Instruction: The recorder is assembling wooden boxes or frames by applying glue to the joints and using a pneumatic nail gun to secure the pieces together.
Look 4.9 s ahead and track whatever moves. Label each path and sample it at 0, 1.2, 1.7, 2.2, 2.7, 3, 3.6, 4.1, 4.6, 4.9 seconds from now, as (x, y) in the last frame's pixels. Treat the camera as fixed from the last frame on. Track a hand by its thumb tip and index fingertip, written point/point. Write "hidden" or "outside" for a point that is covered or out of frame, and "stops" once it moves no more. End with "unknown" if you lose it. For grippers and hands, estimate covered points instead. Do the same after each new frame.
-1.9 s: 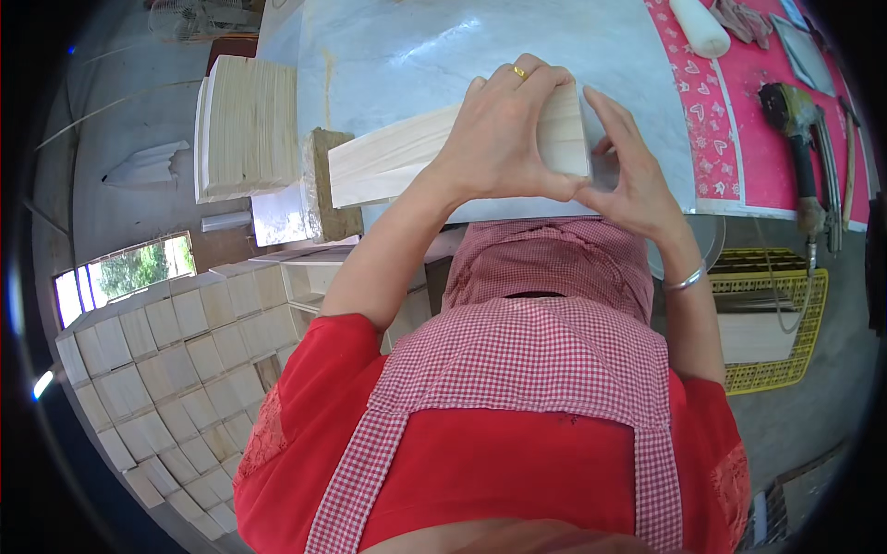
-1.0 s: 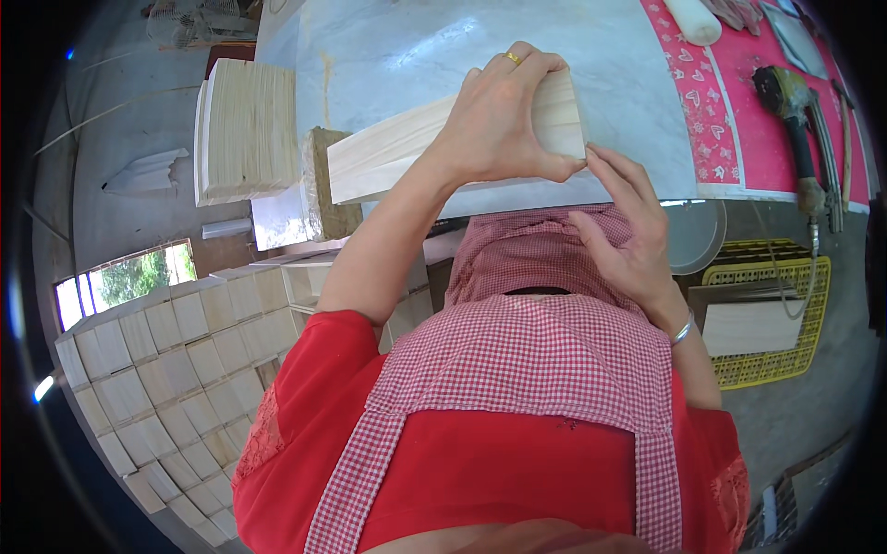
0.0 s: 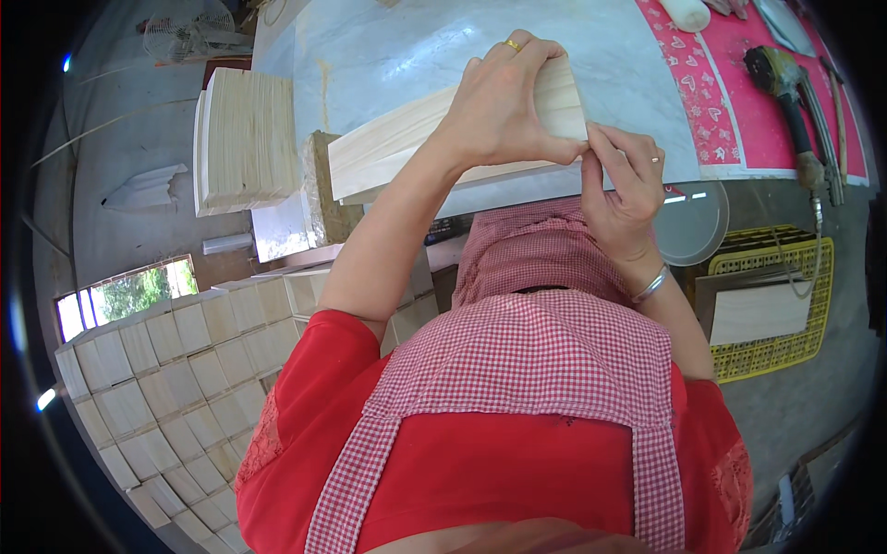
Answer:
rectangular wooden box frame: (441, 136) (447, 135) (448, 132) (446, 134) (446, 133) (444, 132) (448, 129) (449, 141) (458, 131) (457, 136)
pneumatic nail gun: (793, 102) (793, 102) (793, 102) (793, 102) (793, 102) (793, 102) (793, 102) (793, 102) (791, 96) (786, 69)
right hand: (593, 153)/(592, 126) (609, 84)/(596, 57) (566, 62)/(542, 79) (563, 62)/(545, 84) (586, 140)/(568, 70) (581, 141)/(562, 69) (584, 169)/(582, 94) (759, 124)/(769, 135) (783, 122)/(802, 104) (789, 116)/(805, 107)

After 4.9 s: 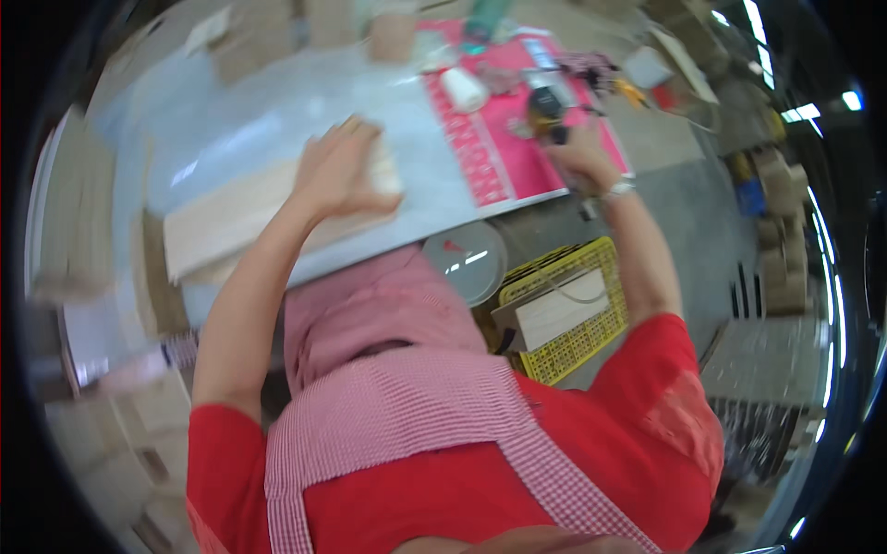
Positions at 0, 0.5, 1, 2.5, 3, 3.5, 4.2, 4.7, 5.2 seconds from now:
rectangular wooden box frame: (277, 211) (286, 189) (276, 198) (285, 200) (282, 206) (283, 211) (283, 211) (377, 174) (379, 182)
pneumatic nail gun: (552, 122) (505, 141) (479, 145) (476, 99) (459, 91) (498, 95) (557, 103) (455, 92) (386, 95)
left hand: (389, 197)/(377, 136) (402, 197)/(389, 126) (399, 195)/(379, 137) (408, 194)/(379, 145) (408, 198)/(376, 147) (394, 268)/(377, 235) (406, 272)/(404, 246) (301, 159)/(315, 171) (310, 163)/(320, 172)
right hand: (553, 155)/(568, 145) (514, 175)/(505, 138) (490, 181)/(489, 146) (485, 130)/(483, 99) (468, 118)/(470, 94) (504, 128)/(496, 100) (557, 139)/(564, 126) (473, 127)/(467, 83) (419, 132)/(391, 94)

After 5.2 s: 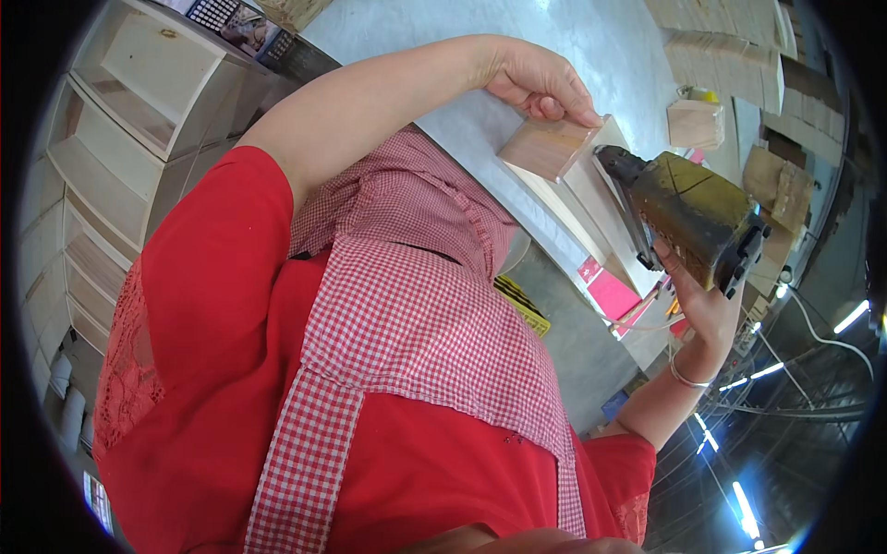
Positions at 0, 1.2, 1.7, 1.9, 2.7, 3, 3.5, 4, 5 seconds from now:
rectangular wooden box frame: (588, 197) (597, 205) (603, 203) (600, 200) (595, 200) (594, 219) (589, 222) stops
pneumatic nail gun: (686, 215) (701, 235) (677, 318) (669, 318) (687, 317) (708, 269) (694, 231) (693, 236) (691, 228)
left hand: (594, 123)/(582, 132) (552, 193)/(606, 123) (544, 186)/(602, 118) (542, 178)/(601, 107) (544, 189)/(601, 119) (547, 208)/(604, 143) (548, 208)/(605, 143) (598, 151)/(577, 153) (543, 200)/(606, 138)
right hand: (662, 256)/(687, 220) (678, 260)/(694, 245) (671, 315)/(673, 322) (655, 318)/(657, 325) (672, 321)/(680, 323) (675, 294)/(689, 287) (659, 268)/(682, 241) (657, 268)/(667, 254) (651, 264)/(673, 240)

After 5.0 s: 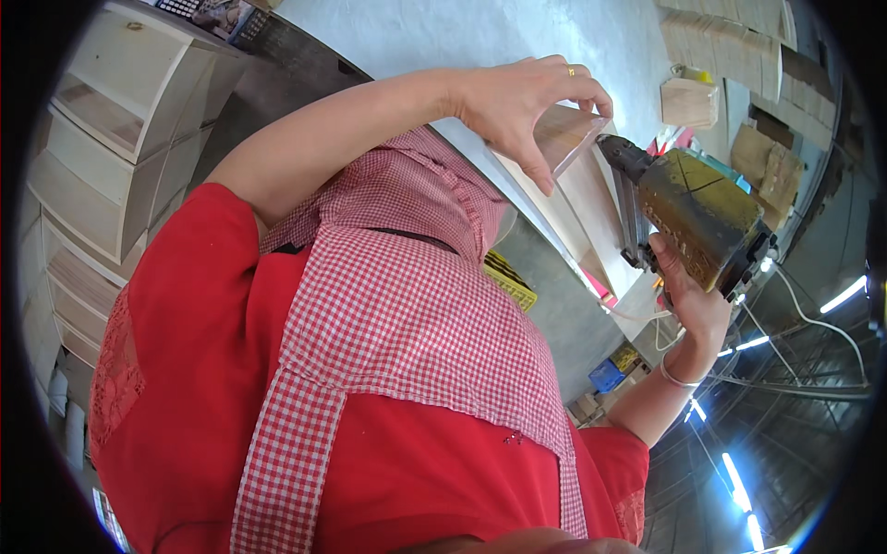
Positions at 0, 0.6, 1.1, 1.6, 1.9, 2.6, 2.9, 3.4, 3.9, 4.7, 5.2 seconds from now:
rectangular wooden box frame: (582, 201) (585, 202) (588, 196) (588, 205) (578, 203) (577, 208) (586, 189) (549, 120) (524, 110) (564, 131) (585, 111)
pneumatic nail gun: (690, 212) (694, 210) (702, 192) (697, 216) (672, 240) (669, 236) (722, 269) (642, 243) (639, 259) stops
left hand: (539, 179)/(606, 117) (541, 183)/(604, 120) (540, 182)/(600, 120) (531, 191)/(594, 102) (545, 152)/(585, 102) (545, 144)/(583, 96) (541, 128)/(574, 75) (516, 38)/(473, 21) outside outside outside
right hand: (649, 246)/(671, 222) (660, 240)/(685, 210) (670, 223)/(691, 197) (662, 248)/(685, 221) (641, 276)/(660, 247) (640, 268)/(658, 238) (695, 279)/(700, 274) (621, 259)/(649, 255) (608, 243)/(612, 231) (668, 221)/(632, 186) (629, 241)/(611, 210)

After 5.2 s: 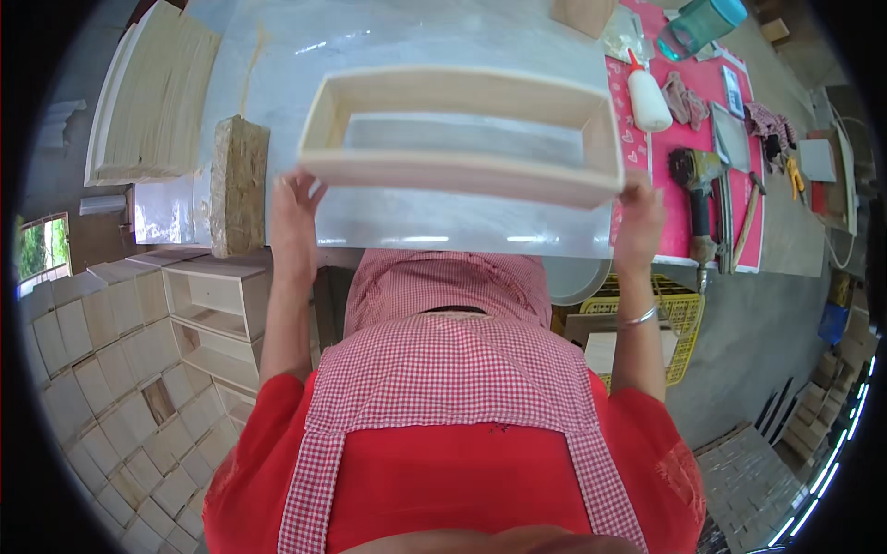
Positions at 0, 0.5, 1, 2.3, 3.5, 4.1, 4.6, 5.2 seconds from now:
white glue bottle with red nozzle: (647, 100) (644, 89) (544, 126) (423, 93) (620, 126) (684, 154) (690, 195) (669, 237)
left hand: (275, 181)/(307, 164) (297, 221)/(311, 226) (469, 212)/(477, 185) (468, 230)/(479, 203) (463, 226)/(470, 203) (460, 226)/(463, 203) (457, 227)/(460, 203) (445, 223)/(444, 197)
right hand: (656, 189)/(617, 175) (629, 100)/(657, 93) (567, 133)/(595, 98) (417, 94)/(449, 58) (626, 124)/(655, 112) (686, 152)/(712, 149) (697, 194)/(721, 190) (671, 238)/(701, 229)

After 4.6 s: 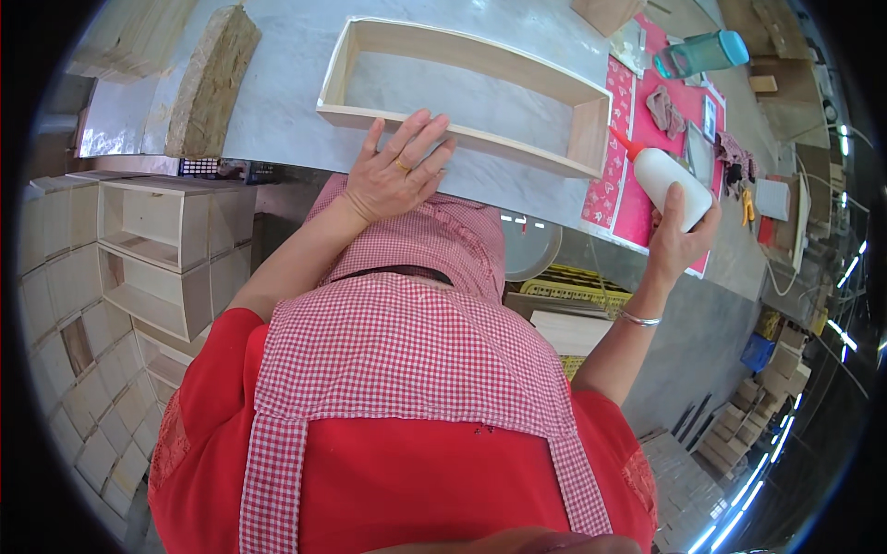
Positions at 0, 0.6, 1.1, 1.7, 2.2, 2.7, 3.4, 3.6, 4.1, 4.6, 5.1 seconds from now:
white glue bottle with red nozzle: (669, 184) (643, 217) (553, 132) (506, 128) (439, 115) (506, 143) (625, 215) (641, 226) (657, 228) (639, 101) (621, 114)
left hand: (436, 169)/(450, 142) (422, 164)/(432, 134) (425, 170)/(435, 137) (444, 199)/(446, 171) (451, 209)/(451, 167) (447, 210)/(449, 167) unknown
right hand: (676, 184)/(696, 188) (646, 219)/(671, 219) (561, 137)/(594, 131) (520, 129)/(545, 114) (445, 113)/(483, 88) (510, 140)/(549, 123) (643, 212)/(657, 210) (659, 226)/(666, 225) (672, 229)/(677, 231) (622, 99)/(648, 113) (585, 333)/(586, 354)

